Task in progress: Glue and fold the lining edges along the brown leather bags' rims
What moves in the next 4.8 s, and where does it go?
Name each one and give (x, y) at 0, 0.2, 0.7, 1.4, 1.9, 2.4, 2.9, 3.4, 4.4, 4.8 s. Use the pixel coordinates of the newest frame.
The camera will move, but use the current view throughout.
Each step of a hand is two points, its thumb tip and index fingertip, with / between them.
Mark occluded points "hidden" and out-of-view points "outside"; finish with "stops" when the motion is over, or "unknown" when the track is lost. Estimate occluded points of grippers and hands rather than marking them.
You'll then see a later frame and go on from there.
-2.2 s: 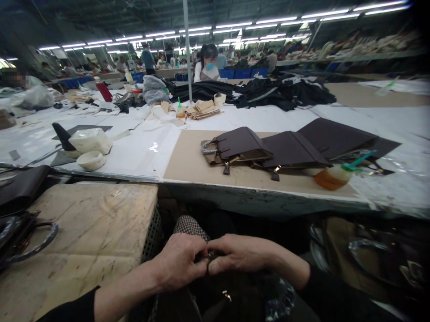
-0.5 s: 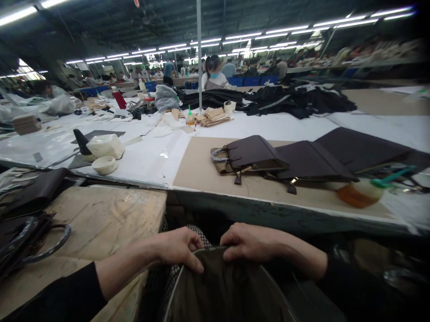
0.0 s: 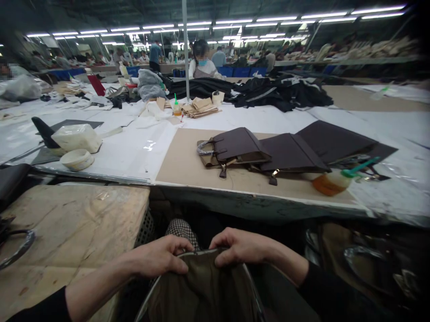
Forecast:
brown leather handbag with olive lining: (200, 290) (201, 289) (210, 296) (186, 312) (188, 315) (188, 314) (185, 313) (184, 314) (183, 316) (176, 320)
left hand: (186, 274)/(197, 264) (189, 271)/(199, 262) (202, 273)/(197, 277) (169, 287)/(169, 273) (166, 281)/(165, 280) (165, 281)/(166, 280) (165, 276)/(168, 275) (166, 276)/(166, 277) (159, 275)/(155, 283) (159, 313)/(159, 273)
right hand: (220, 268)/(211, 262) (217, 265)/(211, 261) (219, 265)/(217, 270) (183, 279)/(181, 280) (187, 280)/(185, 282) (188, 276)/(187, 279) (187, 277)/(185, 282) (186, 274)/(185, 279) (185, 275)/(183, 281) (186, 272)/(181, 276)

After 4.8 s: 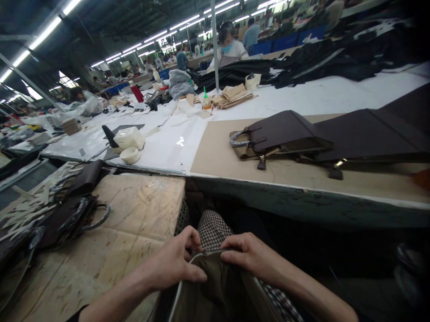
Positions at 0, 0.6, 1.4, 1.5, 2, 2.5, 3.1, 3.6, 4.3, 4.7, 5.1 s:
brown leather handbag with olive lining: (218, 293) (214, 296) (214, 304) (214, 304) (220, 299) (233, 288) (232, 282) (232, 291) (231, 307) (238, 299) (231, 296)
left hand: (203, 283)/(200, 250) (210, 286)/(205, 263) (209, 273)/(198, 255) (206, 271)/(199, 259) (209, 271)/(208, 269) (206, 260)/(201, 265) (206, 254)/(201, 259) (204, 257)/(200, 257) (208, 271)/(213, 272) (211, 263)/(216, 272) (211, 273)/(213, 267)
right hand: (225, 256)/(220, 259) (214, 256)/(211, 261) (223, 273)/(222, 272) (223, 273)/(221, 274) (225, 265)/(220, 257) (229, 257)/(225, 259) (230, 253)/(228, 260) (230, 261)/(229, 269) (233, 267)/(229, 271) (235, 260)/(227, 261) (218, 267)/(218, 267)

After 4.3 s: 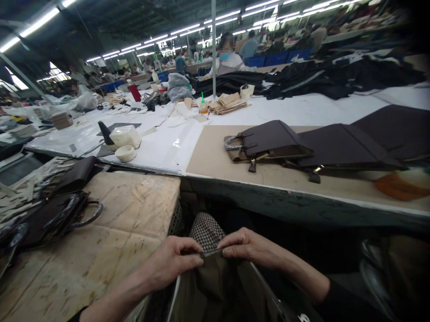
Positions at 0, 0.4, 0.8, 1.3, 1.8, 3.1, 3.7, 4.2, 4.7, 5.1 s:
brown leather handbag with olive lining: (222, 292) (228, 285) (222, 283) (194, 291) (207, 292) (194, 301) (191, 294) (194, 297) (196, 299) (195, 303)
left hand: (202, 261)/(206, 263) (205, 254)/(208, 263) (205, 263)/(206, 258) (195, 268)/(197, 269) (185, 294)/(196, 282) (171, 289)/(174, 279) (166, 272)/(167, 273) (164, 273)/(170, 274) (166, 277)/(169, 279) (165, 280)/(170, 287)
right hand: (225, 256)/(220, 261) (227, 251)/(218, 253) (210, 258)/(210, 259) (206, 260)/(204, 268) (210, 258)/(211, 259) (201, 266)/(191, 265) (181, 274)/(195, 272) (186, 271)/(196, 272) (187, 272)/(197, 274) (185, 275)/(194, 277)

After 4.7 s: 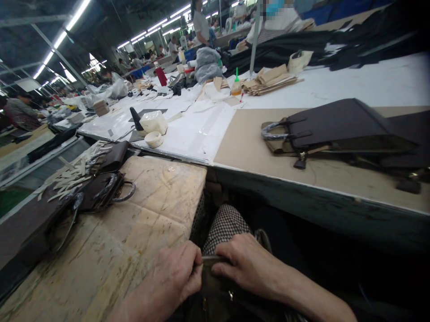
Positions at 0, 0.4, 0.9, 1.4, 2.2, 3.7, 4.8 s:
brown leather handbag with olive lining: (227, 298) (227, 302) (228, 303) (229, 299) (221, 299) (219, 315) (271, 217)
left hand: (196, 267)/(199, 270) (195, 270)/(200, 278) (196, 270)/(201, 281) (194, 268)/(195, 271) (197, 268)/(195, 247) (197, 302)/(188, 274) (164, 236)/(149, 206)
right hand: (217, 267)/(228, 271) (215, 270)/(225, 274) (216, 267)/(222, 265) (210, 273)/(208, 263) (209, 264)/(208, 272) (204, 280)/(198, 284) (329, 196)/(306, 188)

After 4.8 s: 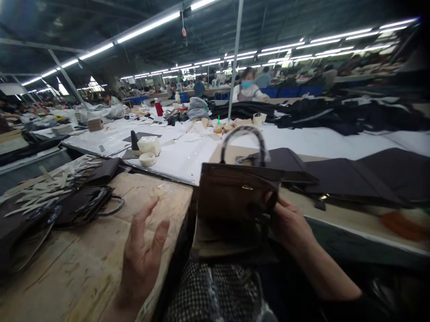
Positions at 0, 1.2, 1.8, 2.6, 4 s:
brown leather handbag with olive lining: (236, 215) (245, 265) (218, 256) (208, 258) (213, 267)
left hand: (168, 223)/(159, 202) (205, 253)/(207, 253) (204, 255)/(214, 253) (194, 246)/(191, 242) (187, 255)/(193, 251)
right hand: (262, 198)/(254, 196) (307, 265)/(302, 255) (225, 236)/(229, 236) (223, 240)/(228, 245) (225, 261)/(233, 265)

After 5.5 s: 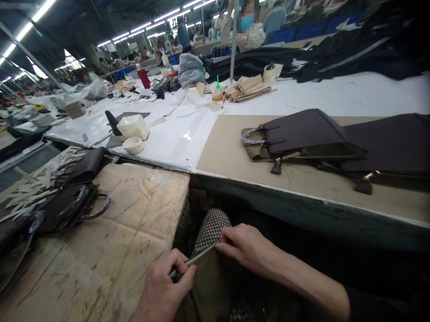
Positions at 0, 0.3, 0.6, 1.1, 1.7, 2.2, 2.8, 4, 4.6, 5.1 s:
brown leather handbag with olive lining: (218, 288) (218, 289) (214, 292) (206, 294) (215, 303) (211, 312) outside outside outside outside
left hand: (194, 264)/(184, 281) (195, 267)/(187, 284) (190, 268)/(184, 281) (192, 263)/(182, 250) (193, 277)/(193, 275) (186, 284)/(193, 270) (189, 321)/(202, 307) outside outside (182, 298)/(175, 281)
right hand: (221, 244)/(228, 251) (219, 244)/(225, 246) (215, 250)/(207, 252) (223, 256)/(219, 264) (225, 259)/(222, 265) (232, 266)/(224, 269) outside/(203, 321) outside outside (238, 280)/(237, 281)

